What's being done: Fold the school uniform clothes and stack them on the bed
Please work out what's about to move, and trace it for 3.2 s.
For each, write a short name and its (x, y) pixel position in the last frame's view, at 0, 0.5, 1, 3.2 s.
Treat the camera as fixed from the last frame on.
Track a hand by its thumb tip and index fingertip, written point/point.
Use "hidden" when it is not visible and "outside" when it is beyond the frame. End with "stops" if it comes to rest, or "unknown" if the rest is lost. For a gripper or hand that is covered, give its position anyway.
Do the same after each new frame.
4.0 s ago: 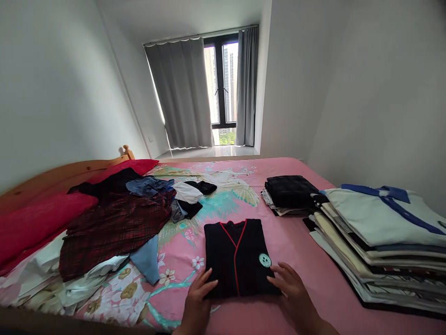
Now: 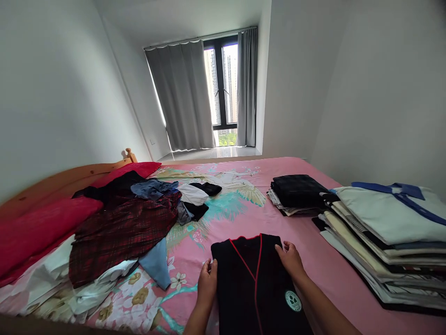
black shirt with red trim: (256, 287) (255, 284) (255, 289) (397, 194)
left hand: (217, 260)/(214, 259) (215, 247)/(213, 249) (242, 314)/(238, 285) (356, 178)/(343, 176)
right hand: (277, 243)/(282, 240) (276, 236)/(277, 236) (273, 302)/(273, 277) outside/(442, 167)

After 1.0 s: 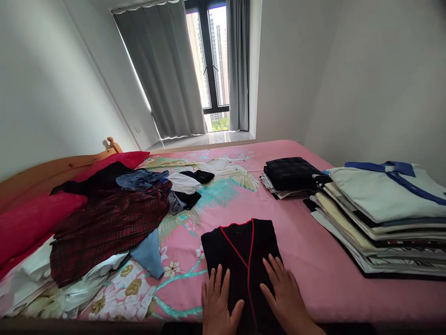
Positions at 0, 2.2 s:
black shirt with red trim: (246, 273) (389, 174)
left hand: (234, 297)/(229, 271) (349, 159)/(336, 157)
right hand: (263, 283)/(263, 260) outside/(440, 141)

